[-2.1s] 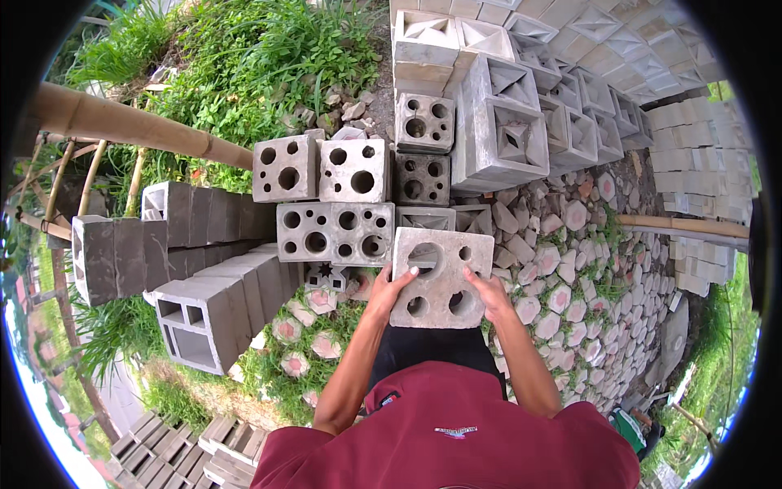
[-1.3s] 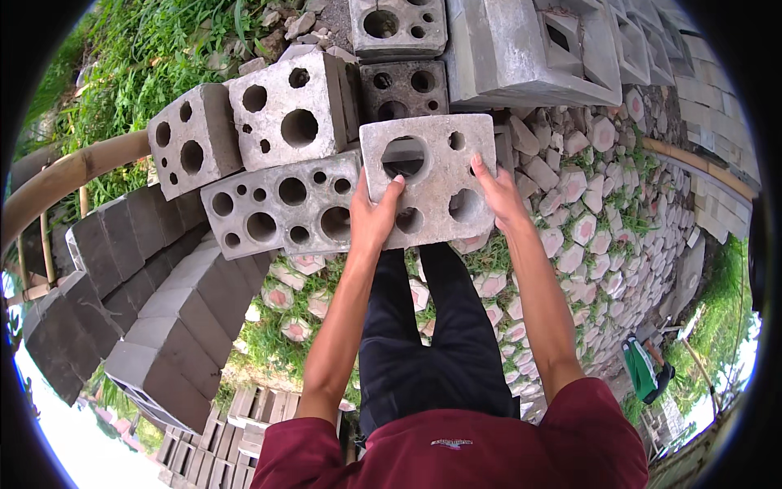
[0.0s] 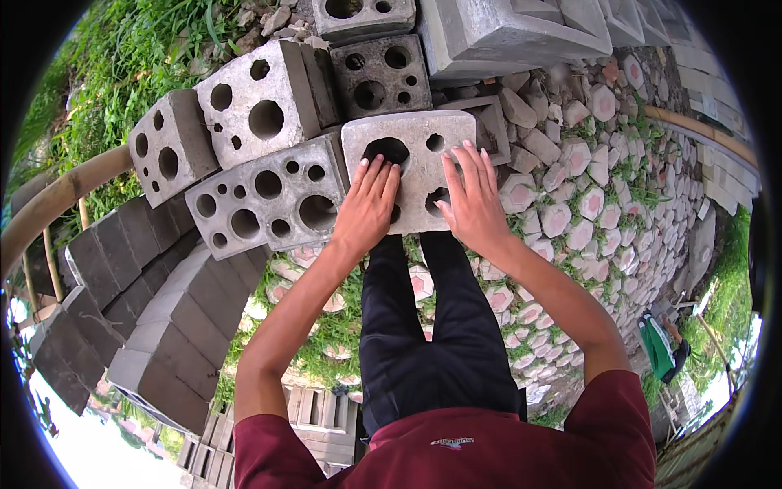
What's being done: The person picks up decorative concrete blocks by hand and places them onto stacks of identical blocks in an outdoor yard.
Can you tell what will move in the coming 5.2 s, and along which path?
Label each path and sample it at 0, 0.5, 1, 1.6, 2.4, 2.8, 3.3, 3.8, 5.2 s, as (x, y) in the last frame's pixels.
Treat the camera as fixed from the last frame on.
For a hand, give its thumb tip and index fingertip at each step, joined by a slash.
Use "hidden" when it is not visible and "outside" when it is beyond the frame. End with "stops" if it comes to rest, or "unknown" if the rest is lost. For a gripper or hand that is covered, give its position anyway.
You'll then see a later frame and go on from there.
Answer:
concrete block with round holes: (411, 169) (411, 171) (408, 166) (371, 50) (376, 76) (376, 72) (376, 77) (376, 77) hidden
left hand: (385, 199)/(393, 167) (387, 191)/(391, 172) (372, 190)/(382, 172) (340, 77)/(348, 61) (353, 94)/(358, 83) (353, 88)/(354, 69) (339, 179)/(328, 138) (478, 364)/(481, 340) (655, 351)/(655, 345)
right hand: (445, 202)/(449, 157) (442, 176)/(420, 147) (443, 161)/(405, 127) (414, 32)/(368, 1) (408, 62)/(377, 41) (405, 70)/(380, 38) (489, 176)/(518, 130) (579, 398)/(610, 364) (629, 388)/(628, 385)

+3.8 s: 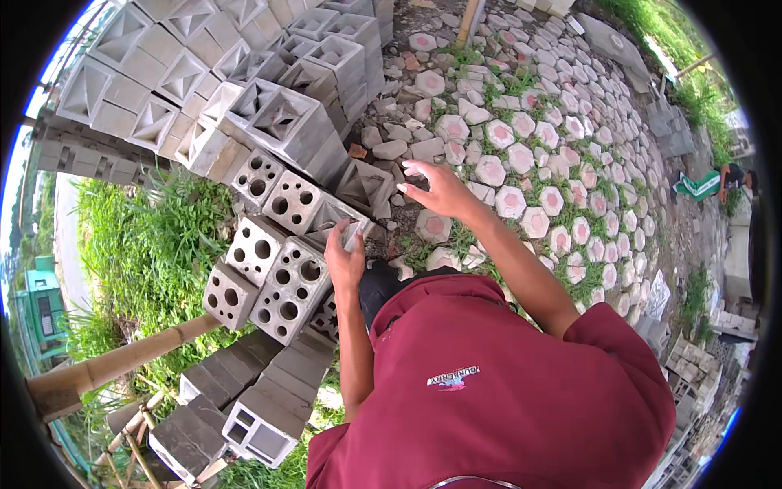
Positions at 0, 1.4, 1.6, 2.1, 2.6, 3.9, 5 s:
left hand: (358, 232)/(347, 222) (586, 121)/(583, 120) (598, 108)/(595, 107) (633, 120)/(629, 119) (643, 105)/(640, 105) (658, 92)/(655, 92) (664, 70)/(662, 71)
right hand: (406, 188)/(408, 163) (610, 160)/(614, 162) (623, 152)/(625, 155) (653, 143)/(654, 146) (663, 126)/(660, 128) (666, 102)/(666, 105) (672, 82)/(671, 86)

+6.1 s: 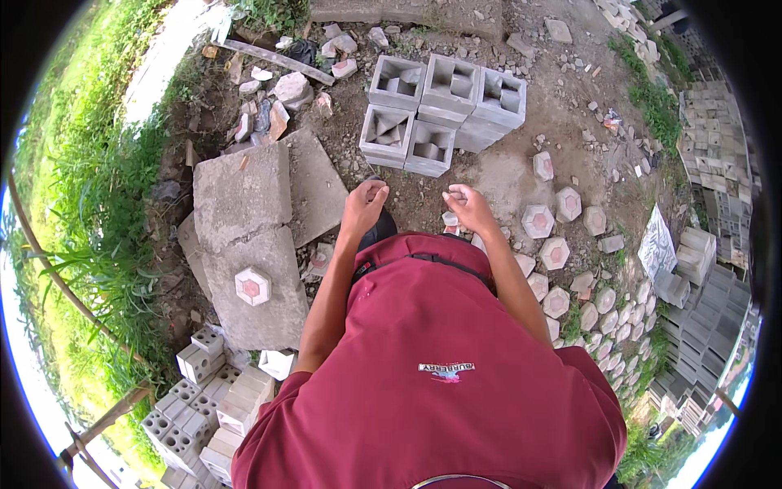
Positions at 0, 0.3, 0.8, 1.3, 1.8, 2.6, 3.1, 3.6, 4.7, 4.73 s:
concrete block with triangular pattern: (386, 131) (386, 131) (386, 131) (390, 143) (391, 142) (436, 201) (478, 302) (522, 379) (520, 466) (519, 468)
left hand: (385, 190)/(382, 187) (362, 143)/(361, 144) (358, 147)/(345, 152) (374, 132)/(367, 133) (370, 135)/(362, 132) (422, 162)/(425, 170) (521, 240)/(501, 259) (573, 349)/(552, 356) (550, 463)/(541, 452) (549, 466)/(540, 455)
right hand: (445, 196)/(450, 189) (411, 152)/(420, 147) (419, 153)/(443, 152) (407, 137)/(418, 138) (412, 136)/(422, 138) (476, 253)/(459, 237) (468, 370)/(463, 333) (489, 437)/(493, 403) outside/(495, 477) outside/(496, 479)

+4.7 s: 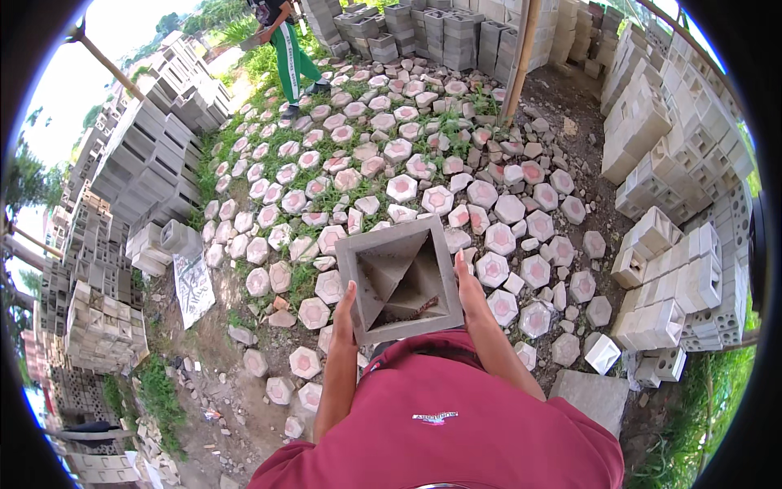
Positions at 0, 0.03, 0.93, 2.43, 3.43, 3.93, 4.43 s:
concrete block with triangular pattern: (401, 279) (402, 271) (371, 78) (364, 2) outside outside outside
left hand: (349, 278)/(364, 279) (351, 271)/(366, 272) (341, 86)/(354, 96) (352, 2)/(352, 7) outside outside outside
right hand: (462, 252)/(444, 264) (462, 241)/(444, 255) (400, 62)/(398, 76) (379, 1)/(378, 8) outside outside outside

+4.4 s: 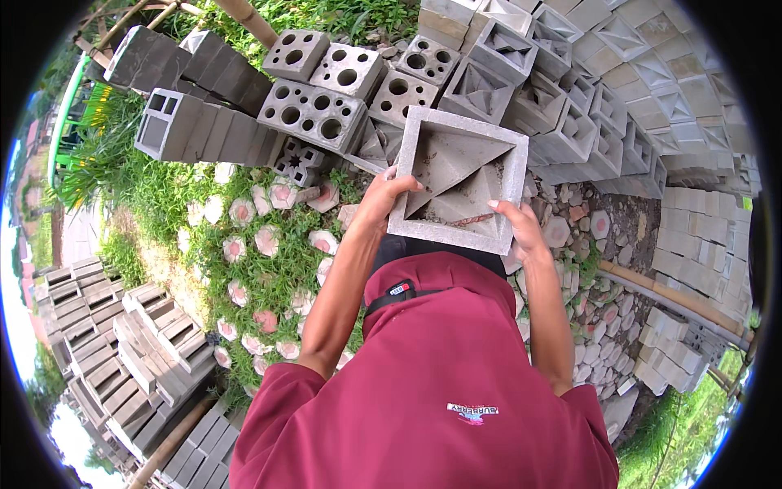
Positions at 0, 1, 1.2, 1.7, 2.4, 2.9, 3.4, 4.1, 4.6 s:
concrete block with triangular pattern: (458, 180) (466, 146) (479, 111) (480, 88) (483, 84) (488, 80) (488, 80) (488, 80) hidden
left hand: (418, 185)/(419, 177) (436, 149)/(434, 136) (454, 108)/(452, 96) (455, 79)/(448, 74) (464, 73)/(460, 73) (457, 134)/(450, 120) (491, 215)/(491, 207) (577, 332)/(574, 327) (560, 379)/(558, 374)
right hand: (494, 205)/(488, 199) (489, 162)/(489, 156) (501, 123)/(501, 121) (501, 98)/(499, 101) (511, 87)/(506, 95) (509, 155)/(506, 158) (537, 263)/(528, 256) (569, 358)/(564, 354) (546, 396)/(540, 395)

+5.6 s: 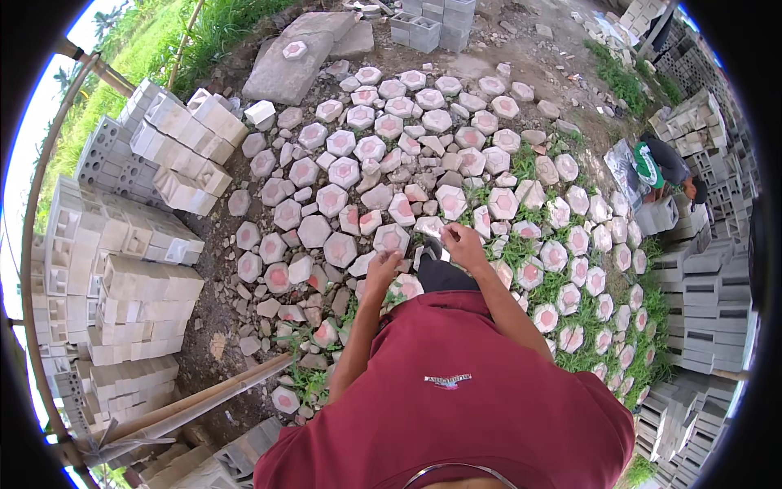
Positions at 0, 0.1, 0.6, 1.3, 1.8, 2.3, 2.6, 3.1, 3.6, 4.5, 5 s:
concrete block with square pattern: (423, 31) (423, 31) (423, 31) (423, 31) (423, 31) (423, 31) (423, 31) (423, 31) (423, 31) (424, 28) (426, 1)
left hand: (397, 253)/(399, 252) (391, 213)/(392, 214) (392, 130)/(394, 129) (375, 25)/(377, 29) (377, 1)/(379, 4) outside outside outside (415, 30)/(412, 37) (412, 26)/(411, 32) outside/(416, 2)
right hand: (443, 233)/(445, 234) (439, 193)/(442, 193) (438, 124)/(439, 126) (408, 28)/(410, 31) outside outside outside (407, 3)/(410, 6) (428, 27)/(438, 30) (424, 30)/(429, 33) outside/(427, 6)

